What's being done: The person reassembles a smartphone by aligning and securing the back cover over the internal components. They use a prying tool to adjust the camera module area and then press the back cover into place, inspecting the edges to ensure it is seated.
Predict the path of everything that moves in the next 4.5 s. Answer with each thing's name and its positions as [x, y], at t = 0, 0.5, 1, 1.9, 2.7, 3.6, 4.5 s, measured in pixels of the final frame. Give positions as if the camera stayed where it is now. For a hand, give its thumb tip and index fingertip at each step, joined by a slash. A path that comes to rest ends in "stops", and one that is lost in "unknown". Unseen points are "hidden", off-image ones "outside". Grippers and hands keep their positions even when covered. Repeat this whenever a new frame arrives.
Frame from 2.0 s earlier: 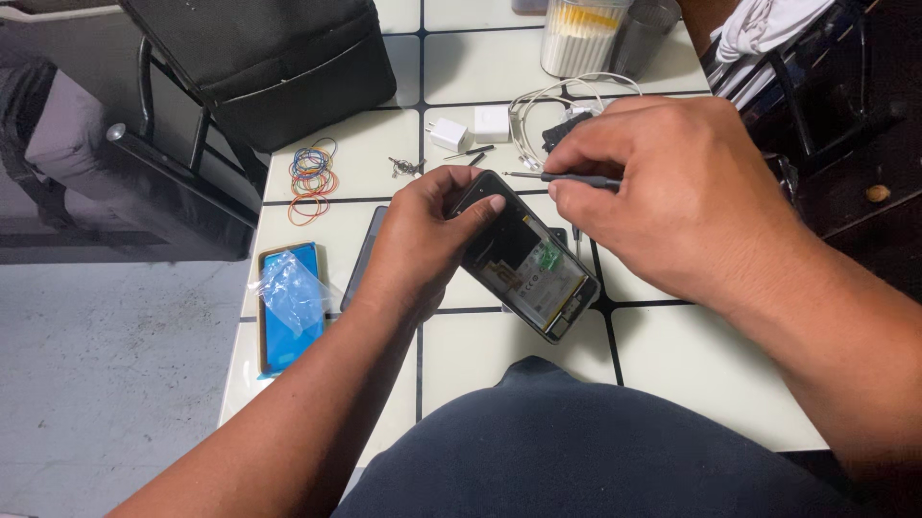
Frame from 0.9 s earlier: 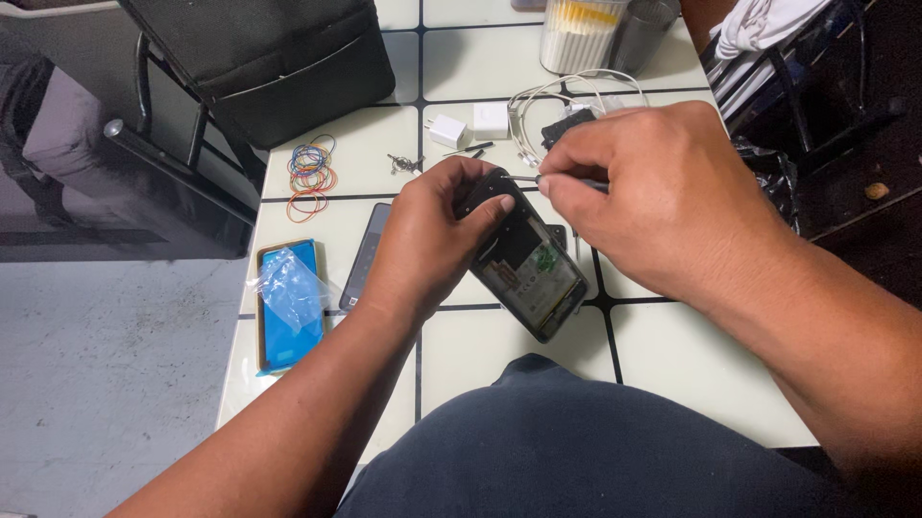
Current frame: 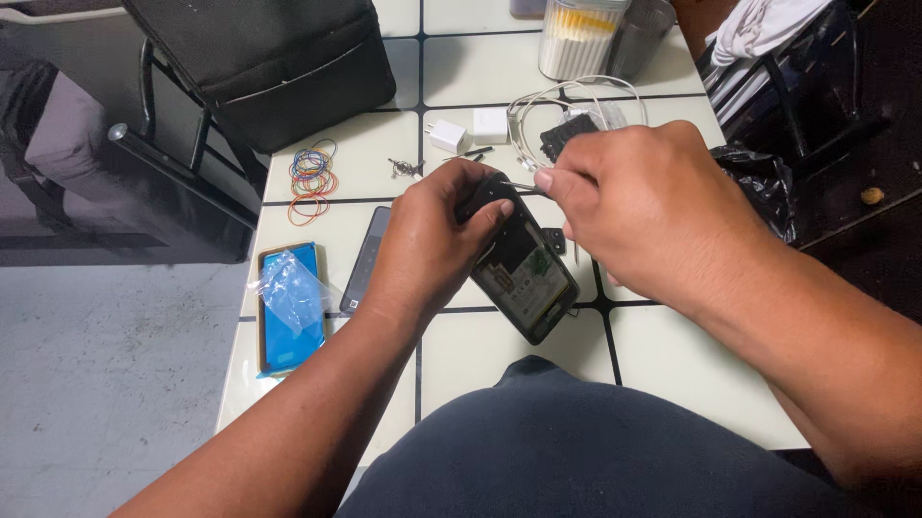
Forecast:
black-handled precision screwdriver: [560, 191] [558, 191] [567, 192] [567, 191] [575, 166] [565, 190] [555, 197]
left hand: [506, 209]/[488, 185] [509, 206]/[492, 183] [509, 199]/[492, 173] [512, 200]/[495, 177] [515, 222]/[501, 199] [512, 210]/[493, 183] [501, 195]/[503, 182]
right hand: [548, 181]/[578, 208] [547, 185]/[579, 212] [501, 196]/[552, 161] [514, 191]/[554, 149] [555, 172]/[576, 187] [546, 194]/[563, 196] [534, 205]/[543, 184]

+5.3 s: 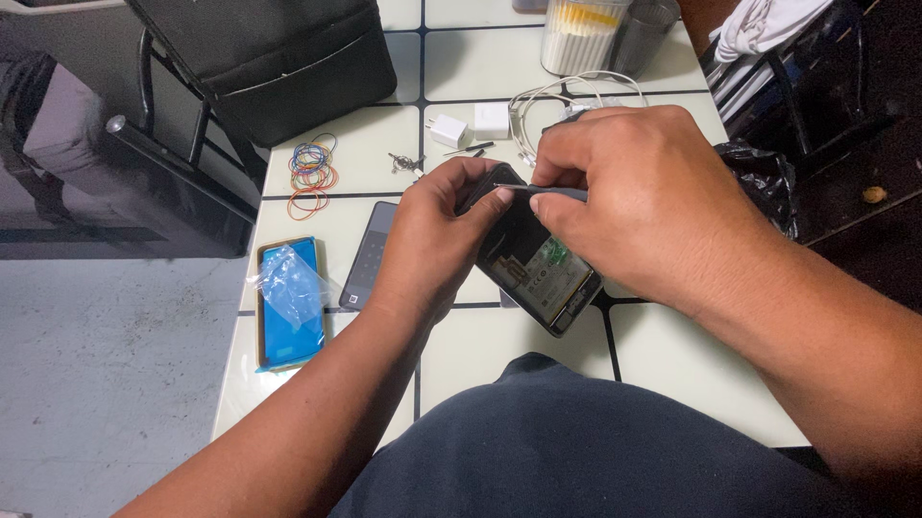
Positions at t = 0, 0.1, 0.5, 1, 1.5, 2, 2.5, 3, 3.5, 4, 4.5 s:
left hand: [509, 192]/[508, 179] [510, 192]/[509, 178] [506, 193]/[503, 178] [507, 194]/[499, 178] [506, 199]/[497, 179] [509, 195]/[499, 177] [507, 196]/[497, 179] [505, 198]/[493, 181] [512, 199]/[498, 173] [516, 212]/[513, 159] [502, 203]/[489, 173]
right hand: [540, 199]/[546, 174] [544, 202]/[549, 179] [535, 184]/[547, 191] [541, 200]/[563, 220] [511, 209]/[532, 171] [512, 184]/[535, 179] [538, 190]/[561, 221] [539, 199]/[556, 221] [535, 203]/[557, 220] [547, 195]/[558, 178] [551, 202]/[544, 175]

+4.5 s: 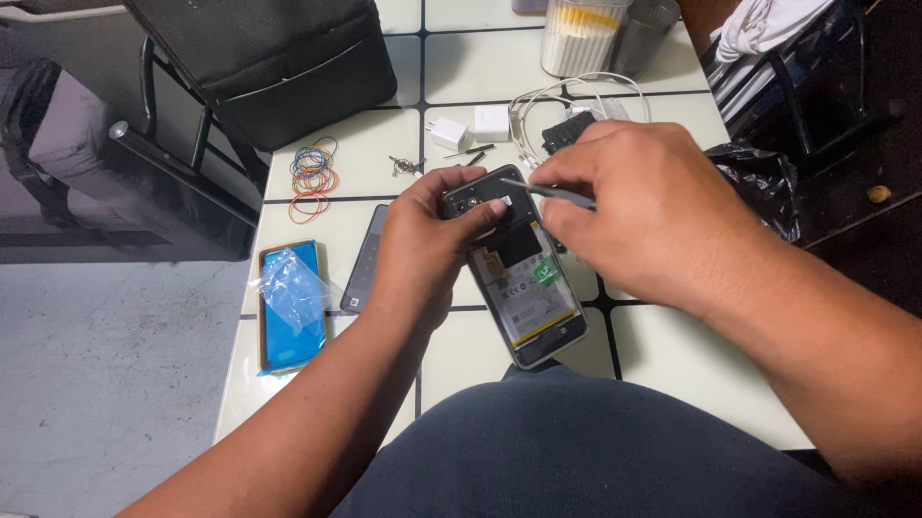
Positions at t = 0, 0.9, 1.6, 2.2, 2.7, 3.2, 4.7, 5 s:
black-handled precision screwdriver: [560, 194] [549, 209] [544, 217] [541, 210] [541, 212] [542, 218] stops
left hand: [500, 207]/[487, 177] [513, 213]/[502, 181] [511, 215]/[497, 183] [512, 218]/[498, 189] [510, 221]/[499, 190] [514, 220]/[502, 192] [511, 220]/[499, 190] [510, 227]/[501, 203]
right hand: [548, 205]/[541, 178] [541, 223]/[531, 197] [550, 219]/[558, 216] [548, 205]/[562, 208] [536, 221]/[554, 214] [501, 229]/[515, 188] [528, 222]/[548, 209] [530, 230]/[542, 206]

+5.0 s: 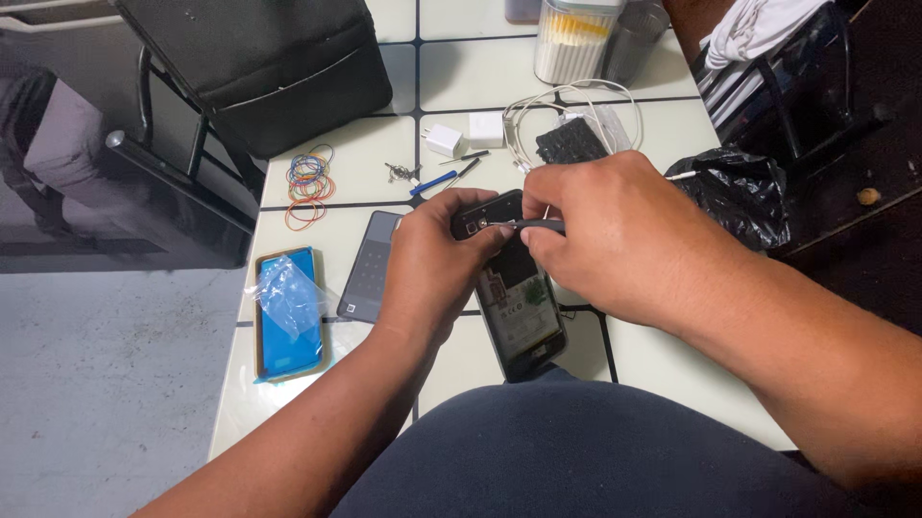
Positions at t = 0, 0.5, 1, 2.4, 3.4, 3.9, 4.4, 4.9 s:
opened smartphone with exposed battery: [511, 288] [516, 251] [532, 240] [506, 272] [499, 275] stops
black-handled precision screwdriver: [540, 224] [571, 152] hidden [558, 190] [551, 192] [544, 203] [550, 211] [553, 209]
left hand: [505, 232]/[496, 208] [475, 185]/[454, 163] [494, 181]/[491, 159] [491, 193]/[486, 179] [498, 197]/[488, 192] [498, 201]/[483, 198] [501, 207]/[482, 196] [505, 206]/[483, 194]
right hand: [524, 236]/[536, 212] [558, 166]/[569, 134] [542, 184]/[533, 206] [543, 192]/[556, 183] [540, 206]/[546, 182] [545, 188]/[562, 202] [509, 208]/[539, 181] [507, 209]/[535, 191]

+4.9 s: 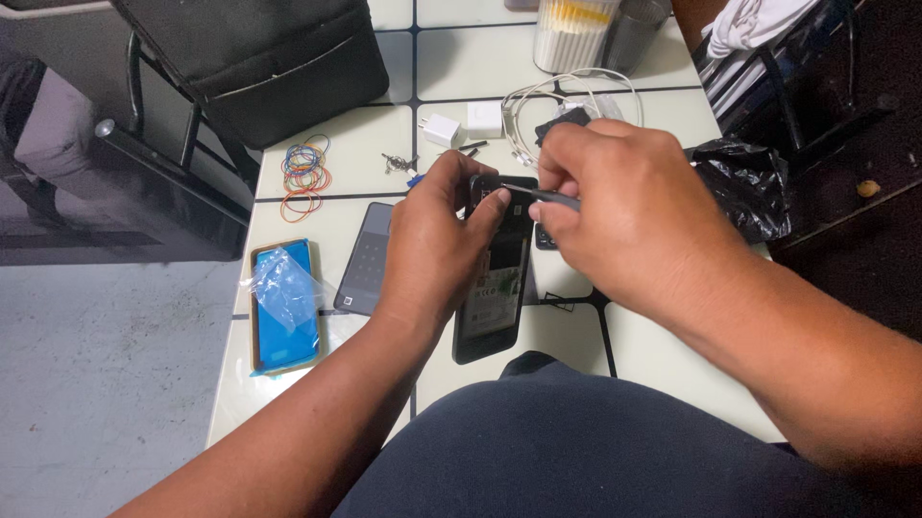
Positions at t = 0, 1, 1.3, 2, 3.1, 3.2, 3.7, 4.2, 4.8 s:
opened smartphone with exposed battery: [494, 269] [493, 268] [496, 274] [493, 262] [500, 256] [502, 264] [501, 259] [475, 226] [405, 263]
black-handled precision screwdriver: [553, 197] [553, 195] [556, 199] [554, 190] [548, 206] [549, 216] [568, 248] [562, 210] [568, 294]
left hand: [504, 195]/[482, 183] [505, 194]/[482, 180] [511, 196]/[488, 183] [507, 189]/[481, 176] [498, 196]/[482, 183] [497, 196]/[483, 182] [465, 187]/[464, 180] [474, 244]/[475, 232] [403, 284]/[402, 264]
right hand: [507, 197]/[535, 178] [545, 201]/[577, 213] [532, 205]/[555, 184] [533, 192]/[561, 204] [521, 223]/[556, 222] [523, 233]/[557, 234] [538, 258]/[545, 272] [557, 220]/[541, 246] [576, 315]/[568, 300]

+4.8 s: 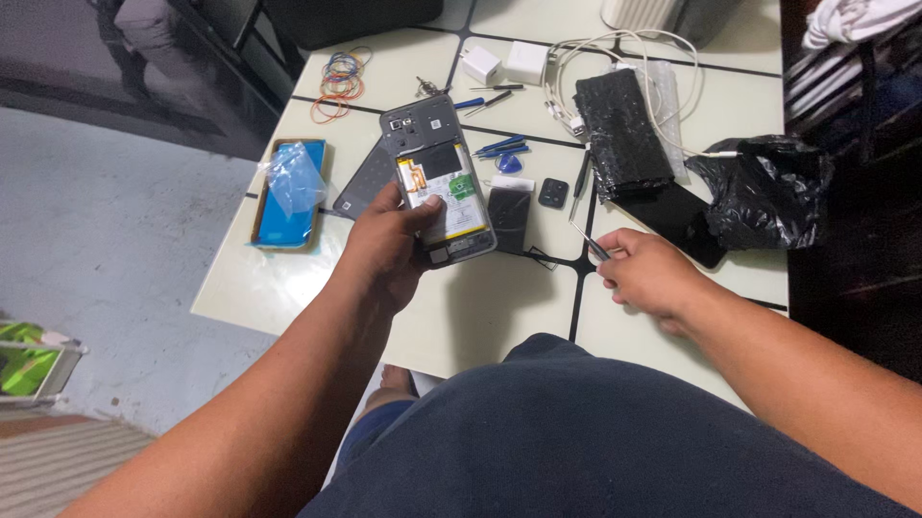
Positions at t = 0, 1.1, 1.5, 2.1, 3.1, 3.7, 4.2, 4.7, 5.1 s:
opened smartphone with exposed battery: [438, 181] [439, 183] [461, 172] [482, 152] [513, 166] [515, 173] [542, 215] [543, 210] [526, 181]
black-handled precision screwdriver: [598, 250] [591, 246] [611, 249] [632, 249] hidden hidden hidden hidden hidden
dark phone back cover: [370, 178] [370, 178] [370, 178] [370, 178] [370, 178] [370, 178] [410, 173] [419, 149] [453, 155]
left hand: [432, 201]/[435, 183] [434, 199]/[438, 180] [455, 187]/[462, 175] [498, 162]/[492, 139] [488, 137]/[513, 160] [505, 174]/[518, 172] [433, 232]/[416, 183] [403, 174]/[402, 150] [452, 161]/[471, 154]
right hand: [601, 271]/[596, 257] [595, 276]/[585, 243] [615, 282]/[607, 247] [632, 280]/[626, 247] [536, 181]/[531, 202] [534, 198]/[533, 210] [555, 231]/[552, 240] [559, 222]/[553, 230] [552, 196]/[536, 201]

